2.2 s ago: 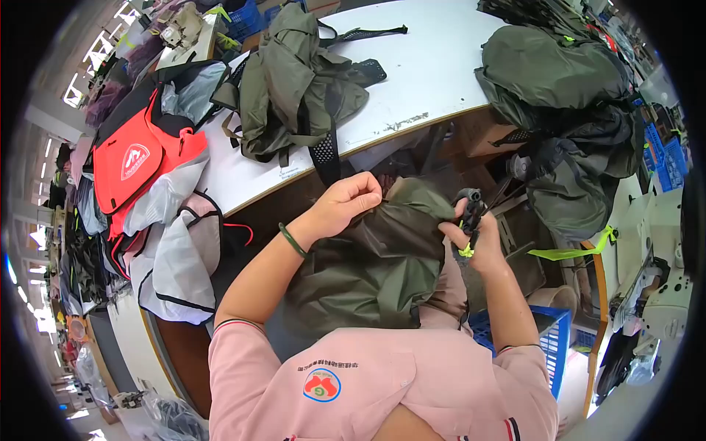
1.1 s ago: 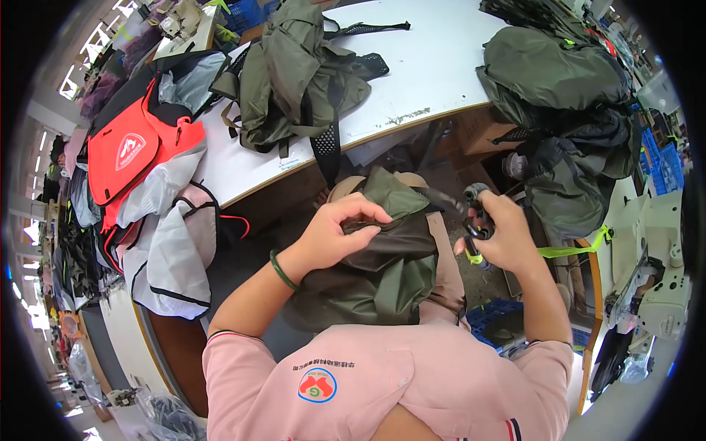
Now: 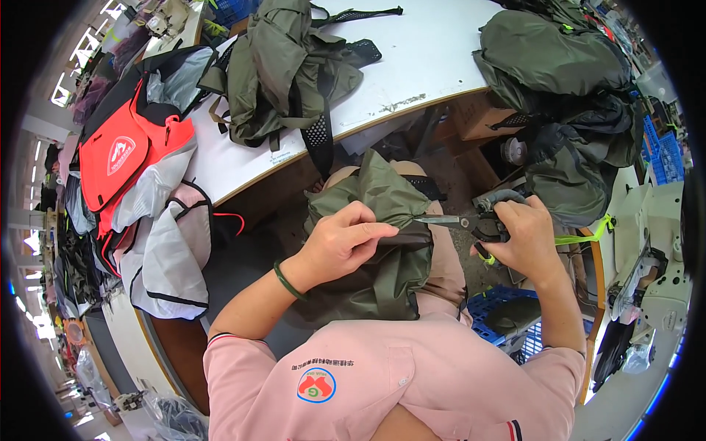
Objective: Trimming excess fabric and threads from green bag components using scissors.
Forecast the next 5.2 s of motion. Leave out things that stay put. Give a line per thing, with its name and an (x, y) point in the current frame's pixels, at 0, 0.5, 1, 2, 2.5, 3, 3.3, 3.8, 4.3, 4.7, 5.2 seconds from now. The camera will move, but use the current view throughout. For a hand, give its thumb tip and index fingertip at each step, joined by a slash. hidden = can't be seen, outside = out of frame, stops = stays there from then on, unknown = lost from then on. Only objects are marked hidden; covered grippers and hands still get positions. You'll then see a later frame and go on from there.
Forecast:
black-handled scissors with neon ribbon: (466, 223) (464, 223) (457, 225) (467, 200) (459, 158) (463, 200) (444, 232) (440, 238) (452, 222) (445, 222) (438, 232)
olive green bag component: (375, 243) (375, 242) (375, 245) (373, 267) (369, 267) (375, 266) (375, 270) (374, 274) (373, 269) (374, 270) (377, 252)
left hand: (373, 239)/(393, 232) (373, 240)/(395, 233) (375, 242)/(396, 233) (370, 228)/(391, 213) (372, 235)/(388, 223) (384, 261)/(375, 250) (390, 264)/(378, 252) (392, 268)/(380, 256) (391, 258)/(387, 241) (391, 258)/(390, 238) (381, 249)/(372, 247)
right hand: (480, 246)/(500, 220) (479, 242)/(498, 220) (466, 251)/(486, 229) (438, 226)/(454, 199) (423, 208)/(429, 192) (433, 239)/(446, 221) (463, 263)/(475, 220) (465, 262)/(473, 224) (473, 240)/(484, 211) (472, 221)/(481, 201) (435, 254)/(446, 236)

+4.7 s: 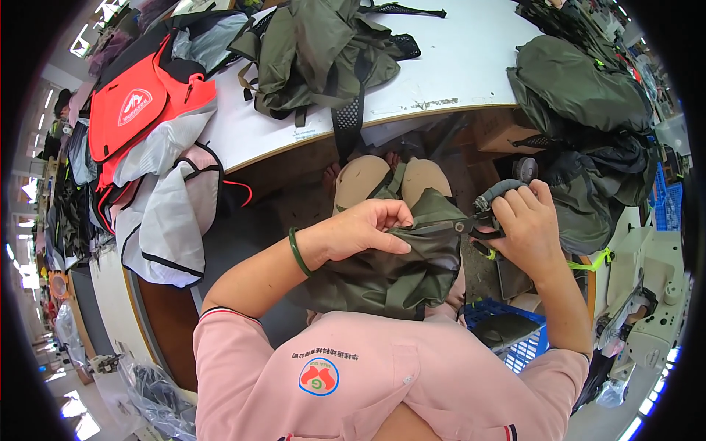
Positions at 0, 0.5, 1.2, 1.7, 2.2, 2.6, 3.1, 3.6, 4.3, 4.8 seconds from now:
black-handled scissors with neon ribbon: (463, 226) (456, 234) (471, 248) (490, 251) (505, 246) (467, 233) (456, 242) (454, 245) stops
olive green bag component: (388, 262) (393, 245) (390, 254) (388, 250) (387, 226) (390, 241) (396, 242) stops
left hand: (407, 253)/(409, 232) (398, 242)/(391, 238) (382, 238)/(372, 223) (375, 220)/(373, 208) (349, 228)/(349, 235) (363, 233)/(381, 229) (370, 226)/(385, 219) unknown
right hand: (488, 230)/(502, 212) (449, 256)/(463, 240) (453, 265)/(474, 250) (473, 267)/(492, 254) (484, 257)/(498, 246) (475, 242)/(494, 228) (471, 251)/(488, 237) (467, 253)/(484, 239) (461, 250)/(480, 236) (456, 254)/(477, 241)

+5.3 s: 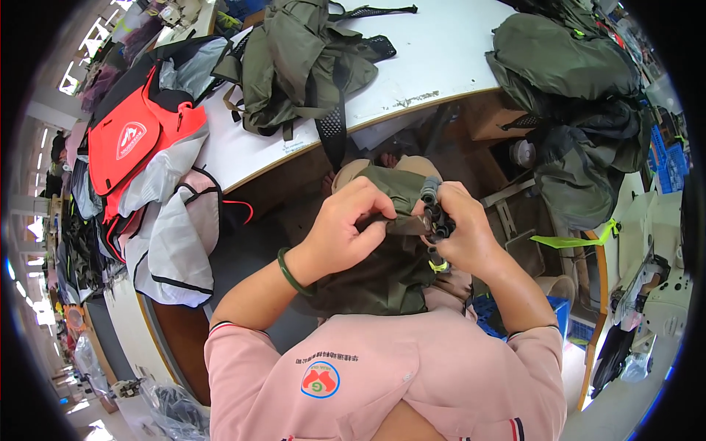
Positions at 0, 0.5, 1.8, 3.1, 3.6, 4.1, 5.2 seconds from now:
black-handled scissors with neon ribbon: (434, 216) (492, 161) (462, 215) (605, 258) (609, 255) (617, 251) (513, 204)
olive green bag component: (381, 248) (383, 250) (392, 264) (456, 234) hidden hidden (524, 315)
olive green bag component: (297, 51) (297, 51) (297, 51) (297, 51) (286, 26) (170, 65) (415, 252)
left hand: (375, 224)/(383, 215) (376, 224)/(376, 208) (403, 235)/(407, 219) (298, 93)/(273, 84) (255, 30)/(250, 29) (204, 130)/(139, 118) (443, 229)/(449, 222)
right hand: (421, 228)/(431, 208) (458, 216)/(464, 194) (480, 236)/(496, 212) (595, 249)/(596, 237) unknown

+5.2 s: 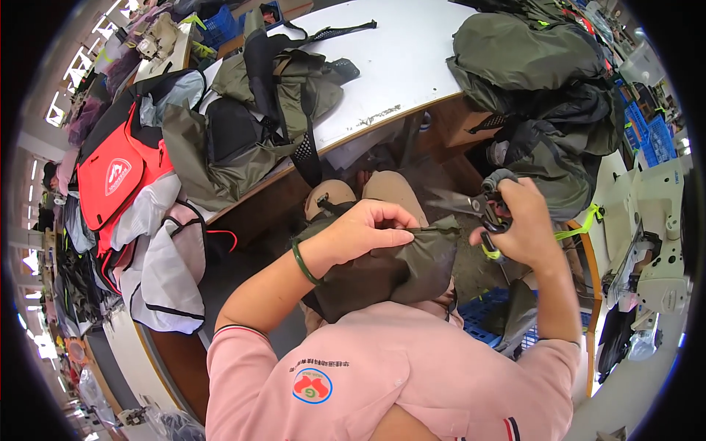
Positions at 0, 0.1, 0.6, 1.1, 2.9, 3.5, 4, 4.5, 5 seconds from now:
black-handled scissors with neon ribbon: (478, 206) (478, 216) (481, 227) (481, 228) (459, 241) (459, 248) (460, 249) (456, 259) (490, 259)
olive green bag component: (381, 265) (381, 264) (382, 264) (383, 266) (372, 271) (371, 274) (372, 276) (371, 252) (374, 245)
left hand: (408, 240)/(415, 232) (409, 241)/(418, 233) (413, 244)/(423, 234) (417, 248)/(426, 240) (400, 268)/(400, 262) (402, 269)/(403, 264) (403, 271)/(403, 265) (387, 257)/(377, 260) (380, 269)/(367, 271)
right hand: (474, 239)/(502, 203) (489, 244)/(511, 204) (503, 241)/(515, 209) (505, 239)/(516, 210) (465, 268)/(480, 238) (478, 276)/(498, 243) (478, 274)/(498, 244) (448, 291)/(466, 265) (502, 285)/(522, 250)

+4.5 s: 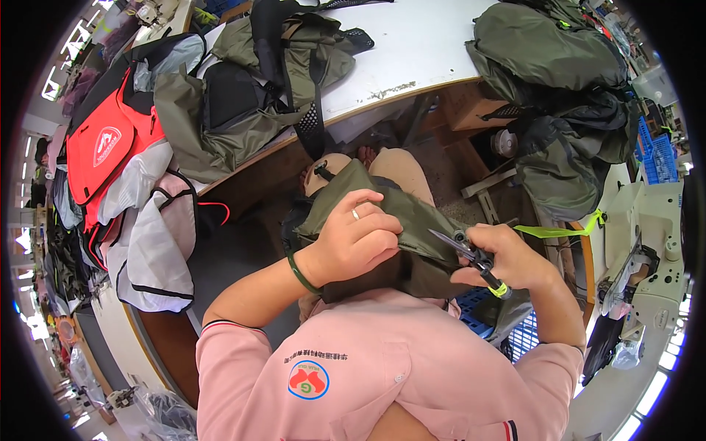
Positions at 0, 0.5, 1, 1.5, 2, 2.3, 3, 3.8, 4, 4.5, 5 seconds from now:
black-handled scissors with neon ribbon: (468, 250) (502, 254) (498, 267) (474, 245) (455, 223) (446, 222) (475, 232) (445, 231) (446, 230) (448, 215) (449, 213)
olive green bag component: (384, 237) (389, 232) (394, 233) (383, 235) (371, 244) (370, 242) (374, 240) (371, 239) (372, 239) (374, 247) (377, 246)
left hand: (396, 242)/(386, 245) (387, 254)/(375, 256) (386, 254)/(376, 256) (403, 248)/(386, 251) (367, 232)/(363, 223) (370, 237)/(369, 233) (348, 248)/(351, 248) (361, 249)/(372, 247) (361, 248)/(373, 246) (363, 243)/(383, 228) (365, 246)/(386, 230)
right hand: (458, 283)/(477, 257) (510, 281)/(535, 249) (509, 298)/(533, 269) (478, 273)/(504, 240) (447, 247)/(467, 226) (448, 235)/(464, 217) (479, 240)/(489, 231) (473, 234)/(484, 218) (473, 235)/(484, 217) (478, 217)/(488, 198) (474, 218)/(489, 197)

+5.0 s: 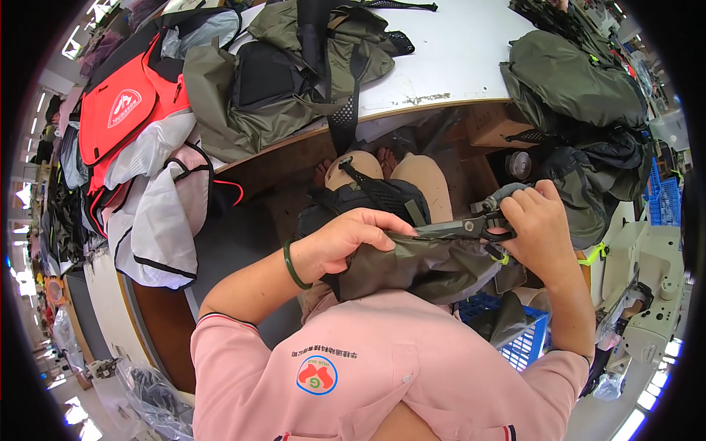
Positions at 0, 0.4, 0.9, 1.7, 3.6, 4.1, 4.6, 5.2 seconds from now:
black-handled scissors with neon ribbon: (472, 226) (466, 219) (464, 225) (456, 234) (635, 366) (547, 144) (671, 167) (475, 187)
olive green bag component: (258, 88) (258, 88) (258, 88) (258, 88) (249, 77) outside hidden (382, 226)
left hand: (389, 247)/(411, 234) (405, 247)/(405, 232) (393, 241)/(388, 229) (389, 246)/(389, 237) (246, 33)/(245, 27) unknown
right hand: (495, 234)/(512, 217) (444, 248)/(452, 229) (465, 254)/(487, 221) (471, 245)/(493, 220) (636, 323)/(632, 322) (507, 209)/(491, 154) (659, 167)/(624, 95) (451, 191)/(461, 188)

